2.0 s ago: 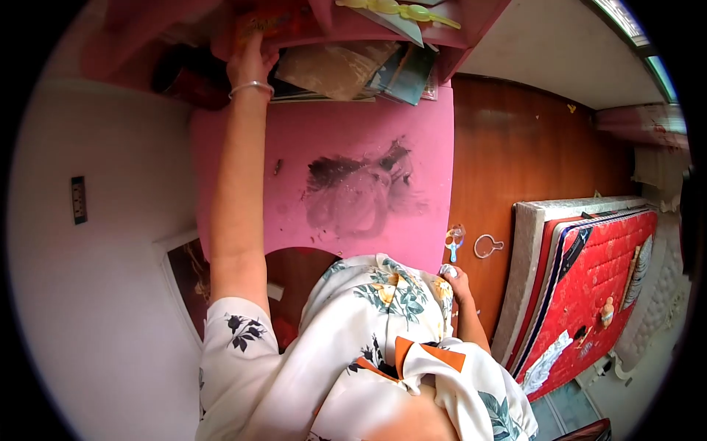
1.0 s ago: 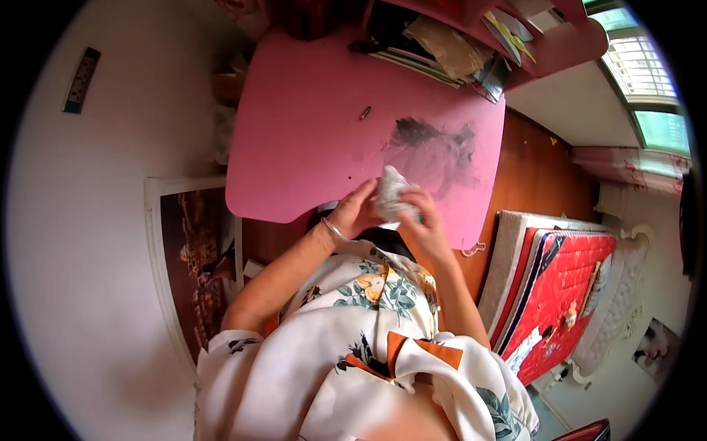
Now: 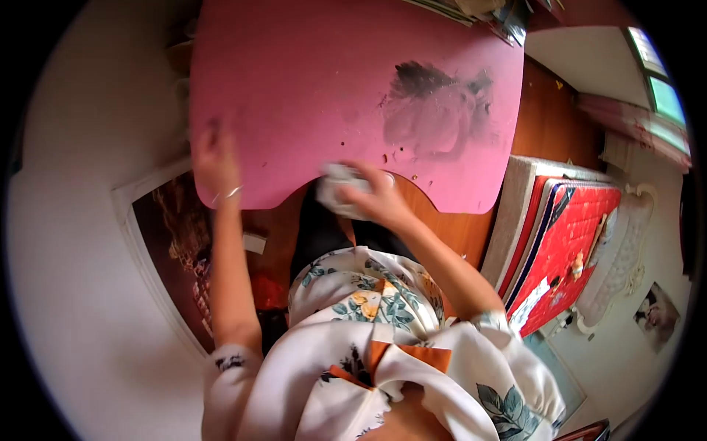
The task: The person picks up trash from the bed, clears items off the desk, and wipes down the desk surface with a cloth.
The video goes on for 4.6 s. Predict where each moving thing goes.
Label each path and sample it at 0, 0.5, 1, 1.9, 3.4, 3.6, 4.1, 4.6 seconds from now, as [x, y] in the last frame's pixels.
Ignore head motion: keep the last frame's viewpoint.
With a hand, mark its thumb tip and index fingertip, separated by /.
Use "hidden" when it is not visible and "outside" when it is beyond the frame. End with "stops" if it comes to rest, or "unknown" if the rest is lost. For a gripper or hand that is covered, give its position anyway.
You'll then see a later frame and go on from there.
gray-white cloth with green patch: [340, 190] [279, 146] [506, 194] [484, 146] outside [313, 2] [227, 13] [441, 73]
small metal nail clipper: [213, 127] [224, 267] [283, 254] [200, 159] [219, 141] [222, 145] [225, 150] [222, 156]
left hand: [226, 128]/[213, 126] [229, 268]/[229, 264] [283, 255]/[283, 252] [205, 165]/[207, 161] [219, 148]/[219, 135] [223, 152]/[224, 140] [225, 157]/[226, 146] [224, 161]/[224, 150]
right hand: [342, 190]/[344, 161] [273, 169]/[257, 159] [503, 196]/[509, 186] [487, 138]/[491, 125] outside outside [227, 28]/[220, 13] [432, 69]/[438, 52]

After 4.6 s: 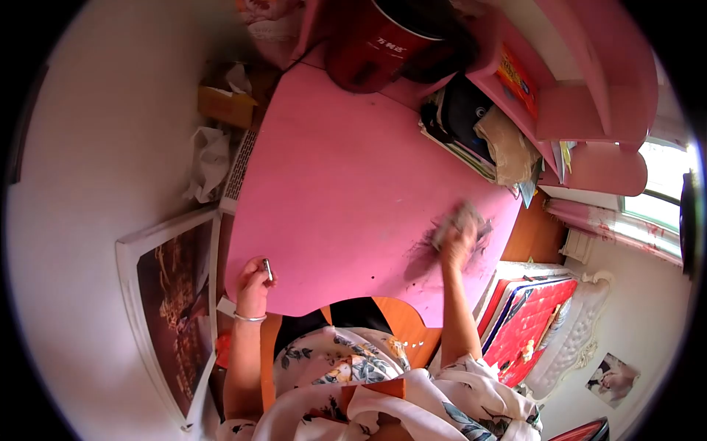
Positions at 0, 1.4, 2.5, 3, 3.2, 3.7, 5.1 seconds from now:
gray-white cloth with green patch: [460, 227] [274, 182] [293, 223] [306, 92] [275, 147] [424, 205] hidden
small metal nail clipper: [267, 270] [239, 289] [292, 271] [242, 309] [239, 307] [243, 295] [269, 284]
left hand: [265, 271]/[267, 260] [236, 292]/[238, 278] [289, 274]/[289, 259] [238, 313]/[237, 300] [235, 311]/[233, 297] [238, 300]/[237, 285] [264, 285]/[266, 270]
right hand: [453, 222]/[462, 208] [267, 205]/[260, 192] [308, 230]/[309, 202] [285, 106]/[294, 81] [266, 176]/[267, 150] [416, 218]/[427, 207] [349, 251]/[349, 240]

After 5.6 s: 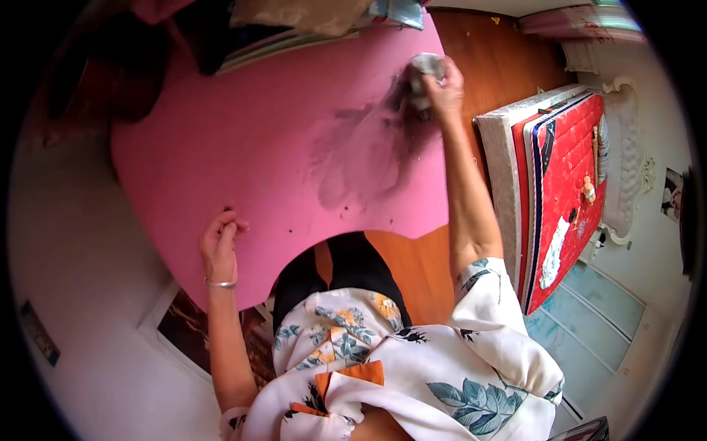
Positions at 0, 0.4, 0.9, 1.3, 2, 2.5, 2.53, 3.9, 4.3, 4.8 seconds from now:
gray-white cloth with green patch: [423, 82] [332, 111] [402, 64] [390, 86] [381, 146] [424, 105] [424, 125] [408, 191] [363, 194] [477, 216]
small metal nail clipper: [228, 209] [208, 111] [203, 103] [205, 103] [204, 103] hidden hidden hidden hidden hidden
left hand: [230, 221]/[234, 210] [212, 114]/[210, 108] [207, 107]/[202, 98] [209, 107]/[206, 97] [210, 106]/[201, 96] [213, 107]/[206, 94] [214, 107]/[205, 95] [204, 101]/[195, 91] [208, 98]/[201, 87] [209, 97]/[201, 85]
right hand: [425, 80]/[433, 67] [303, 122]/[300, 98] [386, 57]/[385, 43] [380, 91]/[378, 73] [355, 157]/[357, 146] [391, 110]/[404, 103] [393, 128]/[406, 123] [393, 193]/[401, 184] [349, 203]/[353, 193] [467, 209]/[477, 207]

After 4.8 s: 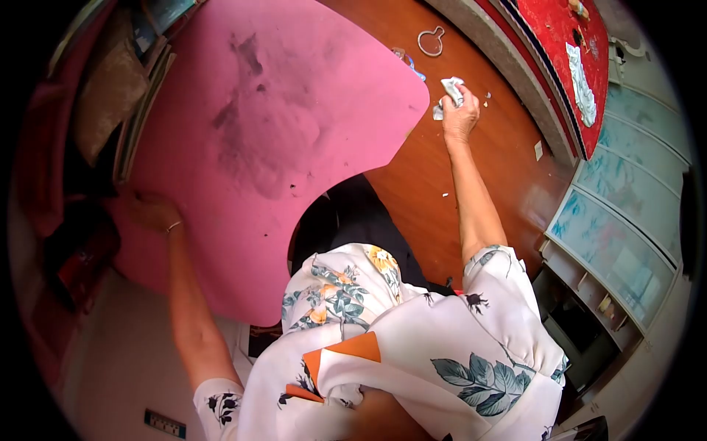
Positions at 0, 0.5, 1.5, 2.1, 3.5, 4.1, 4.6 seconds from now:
gray-white cloth with green patch: [450, 96] [270, 180] [302, 42] [327, 24] [250, 50] [243, 53] [224, 50]
right hand: [433, 95]/[443, 85] [272, 196]/[259, 188] [278, 55]/[288, 40] [306, 27]/[312, 17] [235, 77]/[242, 64] [225, 77]/[229, 62] [205, 68]/[212, 53]

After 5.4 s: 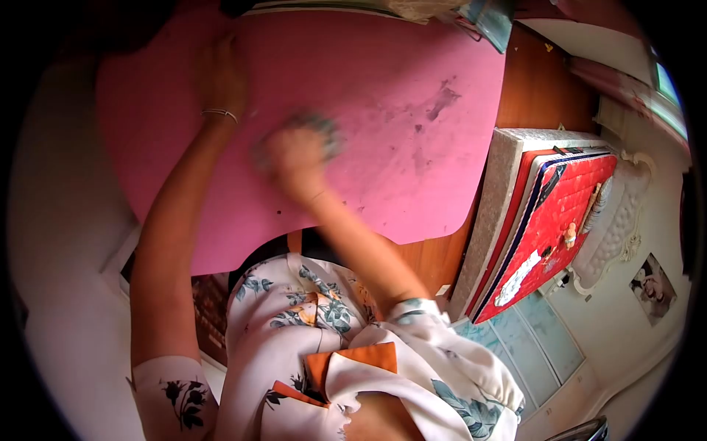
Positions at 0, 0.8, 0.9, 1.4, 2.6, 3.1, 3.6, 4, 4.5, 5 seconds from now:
gray-white cloth with green patch: [298, 141] [372, 193] [445, 97] [417, 178] [471, 161] [405, 140] [408, 150] [439, 69] [433, 148] [375, 206]
right hand: [299, 136]/[310, 120] [357, 190]/[367, 188] [428, 87]/[445, 90] [448, 164]/[438, 155] [483, 178]/[486, 161] [376, 165]/[410, 138] [393, 175]/[401, 162] [421, 69]/[440, 72] [422, 141]/[438, 135] [370, 205]/[382, 200]

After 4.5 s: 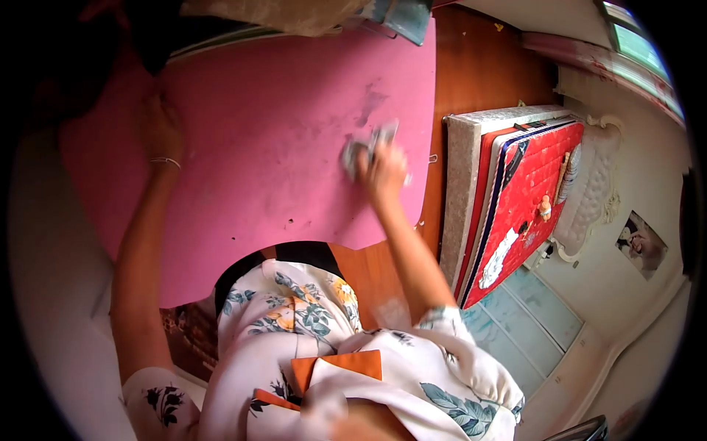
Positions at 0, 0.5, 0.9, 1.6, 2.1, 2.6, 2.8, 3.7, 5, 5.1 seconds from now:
gray-white cloth with green patch: [372, 152] [324, 219] [291, 86] [210, 106] [199, 103] [105, 122] [102, 142] [194, 337] [297, 230] [248, 222]
small metal nail clipper: hidden hidden hidden [107, 272] [113, 259] [115, 263] hidden hidden hidden hidden
left hand: [166, 100]/[161, 84] [164, 100]/[158, 87] [160, 103]/[155, 87] [107, 268]/[100, 263] [114, 262]/[108, 255] [117, 264]/[112, 256] [125, 274]/[120, 266] [199, 335]/[194, 332] [262, 313]/[259, 308] [265, 314]/[262, 309]
right hand: [361, 148]/[376, 138] [319, 219]/[329, 212] [274, 82]/[285, 63] [197, 111]/[202, 72] [193, 106]/[194, 72] [107, 130]/[98, 109] [106, 159]/[93, 146] [197, 332]/[196, 326] [295, 231]/[296, 225] [243, 223]/[246, 216]

